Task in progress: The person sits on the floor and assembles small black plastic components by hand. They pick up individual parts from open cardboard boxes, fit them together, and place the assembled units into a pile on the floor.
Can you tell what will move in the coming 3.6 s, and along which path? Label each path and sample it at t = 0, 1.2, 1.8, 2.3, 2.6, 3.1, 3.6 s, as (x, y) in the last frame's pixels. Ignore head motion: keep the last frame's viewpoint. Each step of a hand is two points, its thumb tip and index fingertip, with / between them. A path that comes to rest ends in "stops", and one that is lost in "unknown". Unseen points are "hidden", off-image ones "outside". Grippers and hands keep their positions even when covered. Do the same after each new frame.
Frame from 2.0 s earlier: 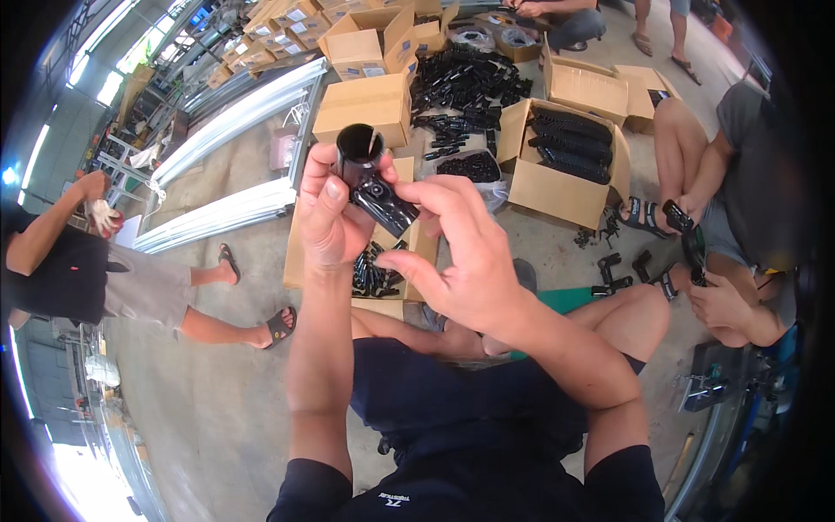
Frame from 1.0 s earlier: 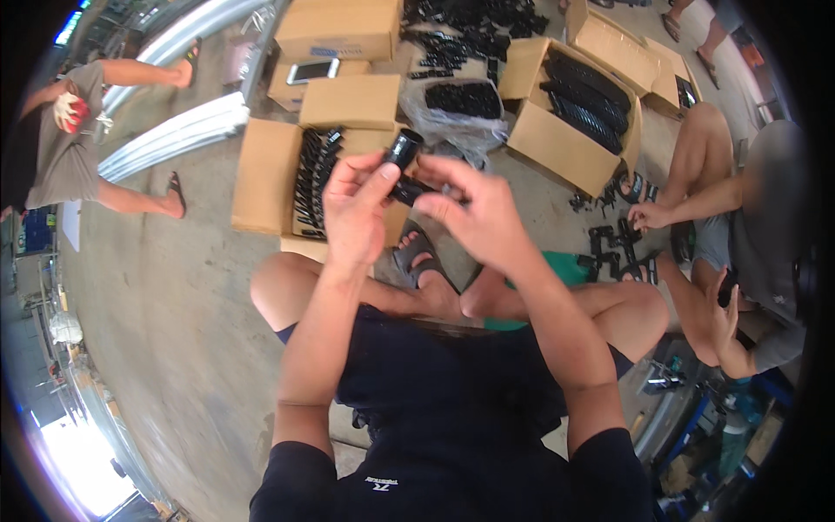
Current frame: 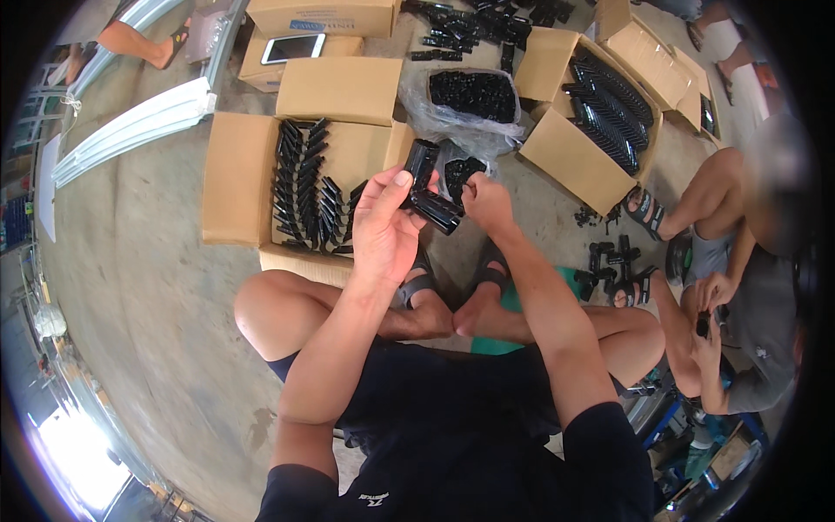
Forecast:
black metal pipe joint assembly: (425, 191) (499, 283) (486, 289) (493, 288) (499, 284) (524, 285) (538, 298)
left hand: (400, 176)/(407, 171) (481, 294)/(473, 275) (471, 295)/(465, 277) (482, 302)/(474, 283) (490, 302)/(482, 282) (507, 303)/(501, 280) (517, 313)/(515, 291)
right hand: (469, 186)/(470, 183) (510, 302)/(514, 283) (502, 300)/(498, 297) (508, 305)/(505, 299) (509, 298)/(508, 294) (528, 298)/(533, 287) (551, 314)/(545, 308)

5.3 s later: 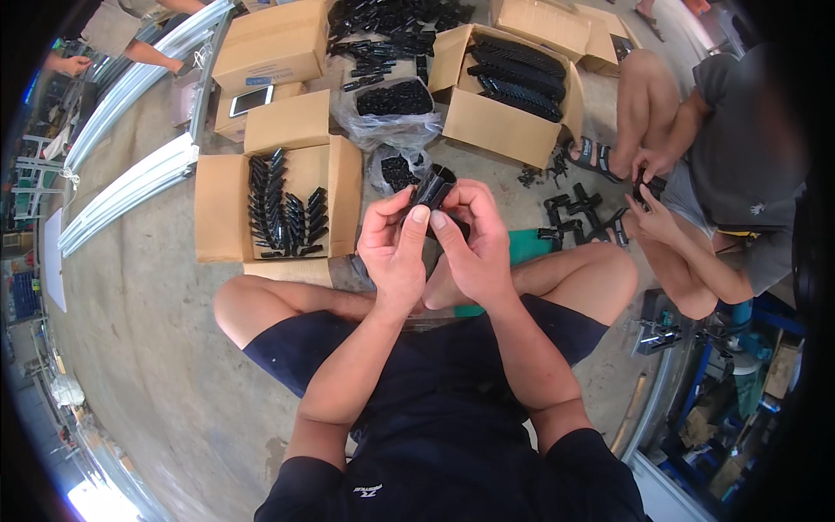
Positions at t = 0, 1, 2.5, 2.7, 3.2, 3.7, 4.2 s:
black metal pipe joint assembly: (433, 196) (421, 206) (430, 204) (435, 206) (434, 206) (438, 209) (411, 223)
left hand: (418, 214)/(407, 194) (408, 211)/(406, 198) (424, 216)/(419, 201) (428, 215)/(423, 200) (426, 216)/(420, 201) (429, 220)/(424, 204) (399, 205)/(401, 207)
right hand: (441, 212)/(443, 207) (421, 227)/(422, 210) (446, 212)/(438, 214) (446, 213)/(441, 213) (446, 214)/(439, 215) (446, 217)/(442, 217) (416, 262)/(415, 221)

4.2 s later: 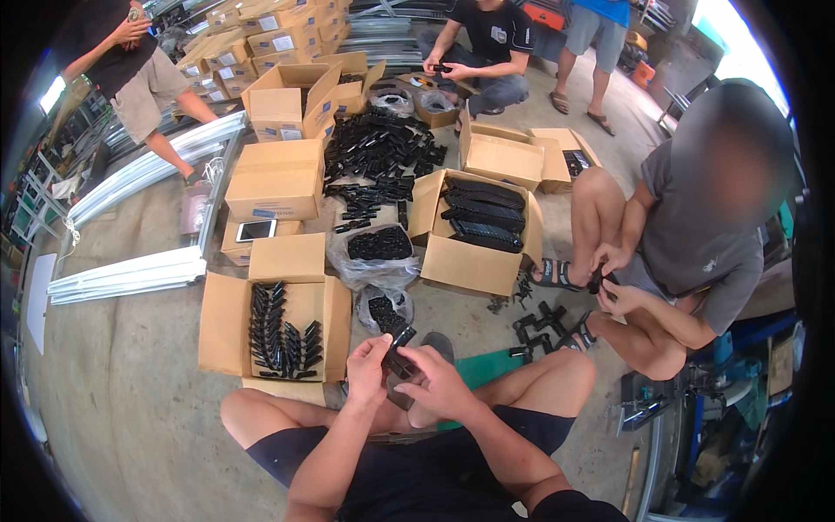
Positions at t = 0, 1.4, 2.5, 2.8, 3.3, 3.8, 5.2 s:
black metal pipe joint assembly: (398, 352) (413, 364) hidden hidden hidden hidden hidden
left hand: (387, 338)/(389, 340) (404, 367)/(401, 351) (345, 303)/(355, 316) (378, 322)/(381, 328) (389, 317)/(392, 321) (350, 302)/(350, 308) (255, 290)/(254, 282)
right hand: (403, 384)/(401, 351) (418, 368)/(419, 364) (464, 298)/(469, 294) (398, 260)/(401, 257) (393, 248)/(394, 245) (464, 236)/(460, 235) (453, 342)/(448, 341)

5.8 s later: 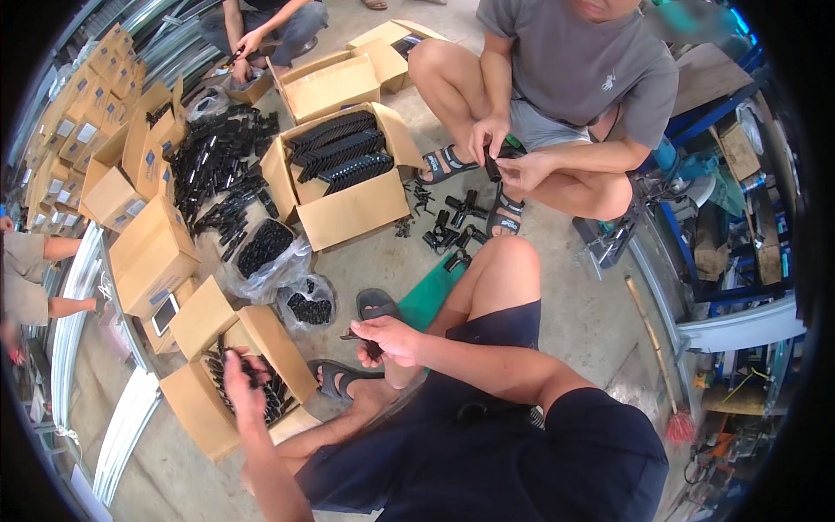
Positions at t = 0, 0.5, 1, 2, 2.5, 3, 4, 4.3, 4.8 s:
black metal pipe joint half: (249, 372) (327, 356) (333, 342) (345, 315) (347, 312) (329, 315) (328, 323) stops
black metal pipe joint half: (367, 343) (352, 322) (340, 337) (349, 314) (351, 312) (333, 315) stops
left hand: (229, 352)/(244, 351) (324, 355)/(322, 336) (336, 347)/(334, 334) (353, 323)/(345, 303) (351, 324)/(345, 304) (329, 316)/(324, 302) (325, 326)/(328, 317) stops
right hand: (353, 320)/(354, 337) (352, 314)/(339, 308) (350, 352)/(331, 319) (360, 321)/(343, 295) (360, 315)/(345, 296) (362, 290)/(359, 273) (355, 348)/(336, 311) stops

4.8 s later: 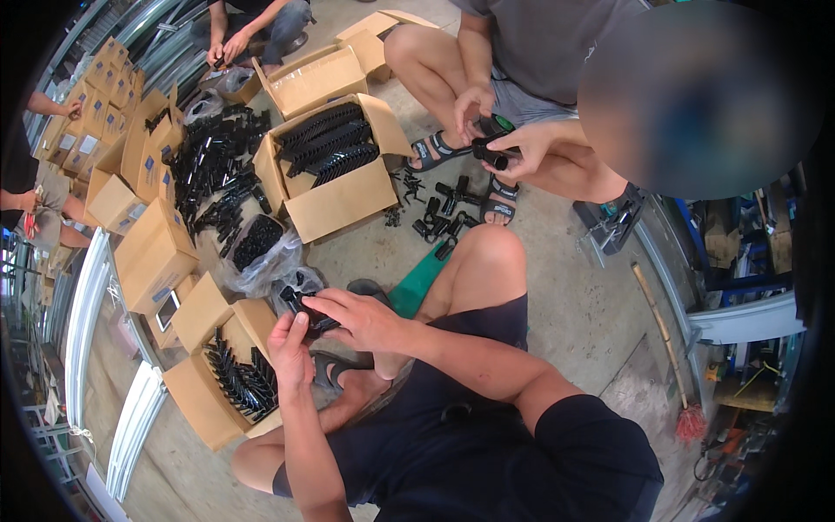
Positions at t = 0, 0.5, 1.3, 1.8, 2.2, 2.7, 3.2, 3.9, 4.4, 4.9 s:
black metal pipe joint half: (303, 312) (303, 314) (303, 314) (308, 323) (290, 339) (253, 337) (255, 322) stops
black metal pipe joint half: (305, 311) (306, 312) (306, 313) (311, 323) (291, 339) (254, 335) (256, 321) (256, 316) stops
left hand: (302, 316)/(306, 306) (298, 316)/(302, 305) (293, 314)/(296, 303) (296, 322)/(300, 307) (288, 341)/(281, 326) (257, 339)/(244, 332) (263, 321)/(248, 315) stops
right hand: (330, 336)/(308, 298) (326, 336)/(309, 294) (335, 294)/(332, 271) (328, 340)/(311, 310) (329, 268)/(327, 255) (279, 274)/(280, 273) (243, 261)/(243, 256) (262, 312)/(244, 304) (253, 250)/(252, 246) (259, 259)/(258, 257)

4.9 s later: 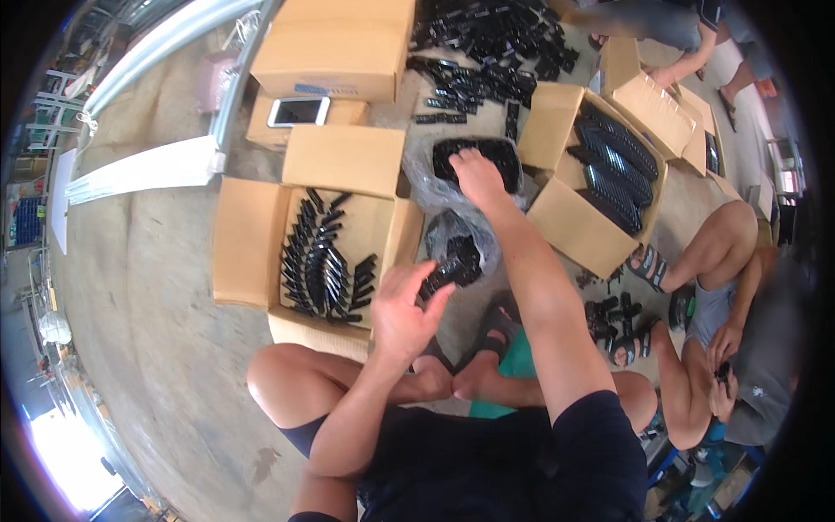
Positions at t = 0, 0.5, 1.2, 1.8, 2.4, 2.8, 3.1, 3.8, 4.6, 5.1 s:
black metal pipe joint half: (444, 274) (446, 285) (456, 343) (466, 350) (450, 350) (441, 344) (435, 328) (418, 301) (445, 321) (456, 345)
black metal pipe joint half: (446, 271) (449, 283) (458, 343) (469, 350) (453, 351) (443, 345) (438, 329) (420, 302) (446, 321) (458, 346)
small black nut: hidden hidden hidden hidden hidden hidden hidden hidden (488, 312) (467, 339)
left hand: (448, 289)/(431, 267) (450, 295)/(437, 275) (468, 351)/(460, 332) (470, 367)/(467, 337) (447, 332)/(451, 311) (433, 324)/(433, 318) (422, 313)/(423, 305) (400, 288)/(402, 287) (430, 312)/(425, 307) (444, 350)/(437, 339)
right hand: (458, 171)/(456, 167) (478, 246)/(476, 232) (480, 359)/(475, 351) (510, 360)/(510, 328) (472, 331)/(467, 303) (450, 317)/(452, 291) (462, 294)/(456, 276) (448, 265)/(448, 262) (489, 321)/(488, 308) (470, 347)/(471, 336)

